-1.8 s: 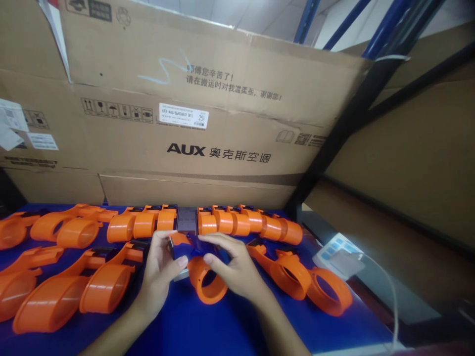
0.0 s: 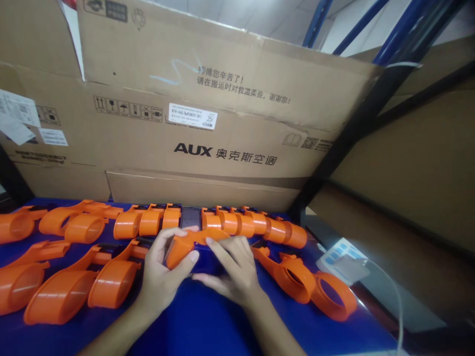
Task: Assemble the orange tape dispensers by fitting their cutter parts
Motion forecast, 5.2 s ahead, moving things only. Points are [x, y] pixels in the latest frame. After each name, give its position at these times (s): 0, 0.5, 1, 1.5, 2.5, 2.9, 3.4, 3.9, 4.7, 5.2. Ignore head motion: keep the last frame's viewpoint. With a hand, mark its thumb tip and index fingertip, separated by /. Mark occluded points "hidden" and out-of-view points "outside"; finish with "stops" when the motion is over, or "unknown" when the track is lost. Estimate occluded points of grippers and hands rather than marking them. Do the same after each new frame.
orange tape dispenser: [194, 244] [213, 248] [205, 251] [90, 195] [107, 218] [103, 225] stops
orange tape dispenser: [86, 227] [86, 227] [86, 227] [86, 227] [83, 221] [82, 218] [88, 201] [191, 251] [190, 265] [176, 273]
translucent blue plastic strip: [207, 261] [237, 233] [224, 234] [120, 182] hidden hidden hidden hidden hidden hidden
left hand: [193, 251]/[184, 233] [214, 275]/[199, 225] [200, 251]/[193, 229] [89, 178]/[87, 179] [120, 208]/[116, 207] [101, 202]/[94, 198] [94, 198]/[85, 190] [187, 267]/[192, 243] [189, 232]/[190, 231] [176, 229]/[172, 222]
right hand: [196, 274]/[208, 239] [245, 240]/[222, 232] [241, 230]/[223, 247] [246, 231]/[221, 237] [243, 234]/[219, 241] [245, 234]/[220, 239] [248, 232]/[223, 240] [232, 228]/[220, 218] [215, 238]/[214, 253] [213, 264]/[210, 264]

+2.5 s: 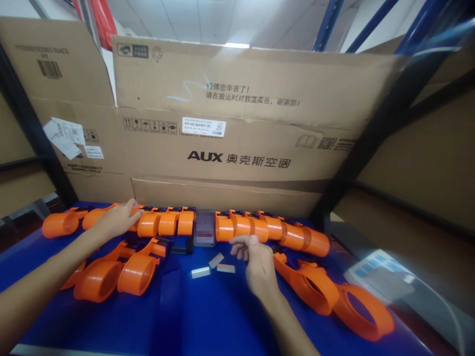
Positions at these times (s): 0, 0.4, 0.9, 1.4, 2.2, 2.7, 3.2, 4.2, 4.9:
orange tape dispenser: [114, 220] [113, 218] [118, 204] [203, 249] [202, 262] [189, 268] [193, 275] [196, 286] [204, 276]
metal cutter blade: [226, 268] [226, 268] [226, 268] [226, 268] [226, 268] [222, 265] [226, 246] [233, 238] [222, 227]
left hand: [143, 210]/[139, 209] [127, 205]/[122, 202] [122, 201]/[115, 195] [198, 263]/[203, 241] [201, 232]/[202, 232] [190, 228]/[186, 223] [196, 232]/[196, 229] [203, 240]/[205, 233] [200, 235]/[198, 228]
right hand: [253, 236]/[230, 242] [254, 235]/[231, 241] [258, 234]/[234, 242] [241, 229]/[231, 221] [227, 240]/[226, 254] [225, 266]/[223, 266] [222, 245]/[224, 253] [229, 238]/[230, 243] [235, 232]/[232, 230]

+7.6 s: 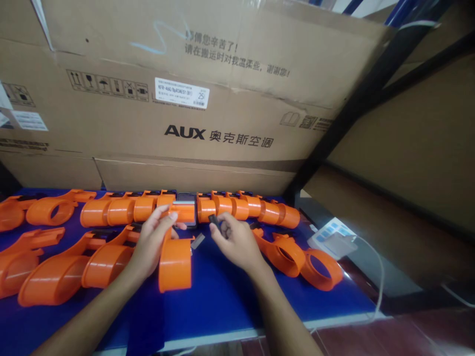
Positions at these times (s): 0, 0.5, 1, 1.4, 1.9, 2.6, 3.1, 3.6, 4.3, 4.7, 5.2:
orange tape dispenser: [175, 254] [207, 291] [195, 279] [193, 279] [166, 259] [171, 266] [175, 269] [177, 269] [181, 273] [180, 277] [184, 276]
metal cutter blade: [183, 203] [205, 229] [195, 220] hidden hidden hidden hidden hidden hidden hidden hidden
black plastic blade cover: [215, 222] [216, 221] [206, 226] [198, 226] [176, 209] [181, 214] [185, 216] [185, 217] [186, 220] stops
left hand: [177, 212]/[176, 210] [206, 246]/[204, 229] [196, 237]/[192, 220] [197, 239]/[194, 221] [174, 219]/[174, 214] [179, 223]/[179, 214] [184, 223]/[182, 214] [186, 223]/[184, 214] [187, 226]/[185, 216] [192, 231]/[188, 217] [191, 229]/[187, 219]
right hand: [211, 225]/[216, 228] [219, 227]/[216, 215] [212, 232]/[205, 220] [206, 235]/[198, 218] [225, 217]/[218, 217] [208, 240]/[210, 253] [205, 255]/[204, 244] [205, 238]/[201, 229] [204, 227]/[207, 225] [208, 223]/[211, 222] [209, 222]/[216, 227]

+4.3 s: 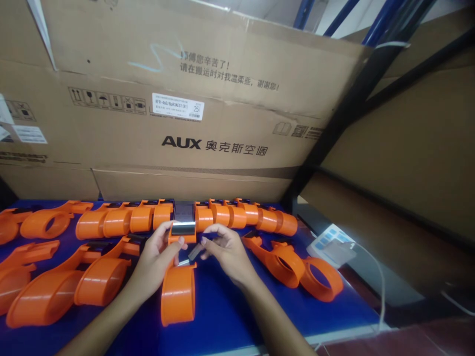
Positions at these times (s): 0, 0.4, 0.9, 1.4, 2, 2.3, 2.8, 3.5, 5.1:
orange tape dispenser: [178, 286] [176, 290] [181, 289] [178, 284] [179, 286] [180, 285] [179, 288] [178, 301] [158, 263]
small blue plastic clip: [207, 236] [208, 233] [207, 232] [200, 238] [200, 239] [200, 238] [197, 241] [193, 245] hidden
left hand: [184, 236]/[182, 225] [189, 241]/[185, 227] [188, 239]/[184, 229] [187, 237]/[185, 224] [188, 237]/[185, 224] [188, 237]/[185, 224] [187, 237]/[184, 219] [198, 250]/[201, 232] [139, 213]/[170, 214]
right hand: [201, 237]/[204, 234] [205, 233]/[208, 231] [205, 232]/[213, 236] [201, 242]/[204, 251] [198, 244]/[203, 252] [200, 243]/[204, 251] [206, 240]/[209, 243] [199, 243]/[205, 235] [156, 312]/[152, 298]

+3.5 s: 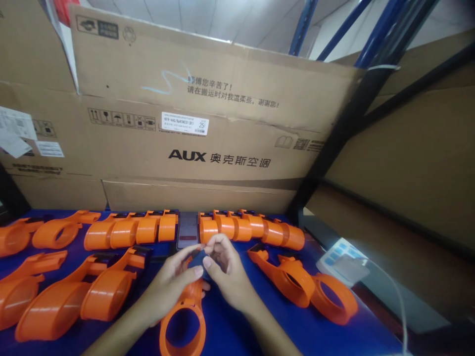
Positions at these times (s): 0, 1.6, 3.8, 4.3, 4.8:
orange tape dispenser: [184, 318] [163, 277] hidden [185, 287] [200, 270]
translucent blue plastic strip: hidden hidden [171, 237] [193, 242] [195, 237]
left hand: [204, 264]/[206, 245] [146, 224]/[176, 226] unknown
right hand: [205, 256]/[210, 248] [160, 331]/[157, 315] [185, 262]/[188, 269] [208, 238]/[207, 241] unknown

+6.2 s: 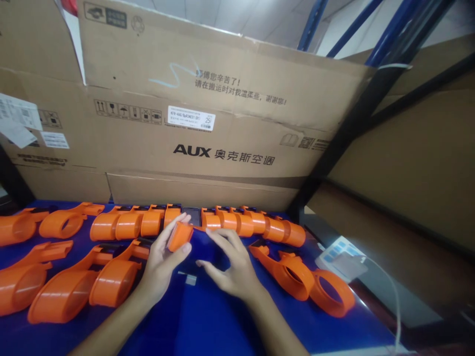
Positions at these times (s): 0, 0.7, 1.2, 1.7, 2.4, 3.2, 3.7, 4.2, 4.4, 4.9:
orange tape dispenser: [182, 237] [184, 235] [184, 236] [206, 254] [192, 241] [78, 217] [76, 230] stops
orange tape dispenser: [63, 222] [63, 222] [63, 222] [63, 222] [63, 222] [57, 222] [55, 221] [143, 242] [194, 253] [205, 274]
translucent blue plastic strip: [203, 247] [201, 248] [201, 248] [209, 236] [212, 224] hidden hidden hidden hidden hidden
left hand: [187, 242]/[182, 216] [190, 241]/[182, 223] [189, 239]/[182, 224] [201, 257]/[189, 219] [193, 250]/[180, 217] [100, 210]/[90, 206] [78, 209]/[66, 208] unknown
right hand: [204, 259]/[207, 230] [205, 257]/[205, 234] [204, 258]/[205, 233] [215, 251]/[215, 226] [240, 242]/[220, 226] [240, 236]/[219, 234] [242, 238]/[218, 240] [223, 240]/[212, 239] [232, 233]/[215, 238] [235, 224]/[223, 247]

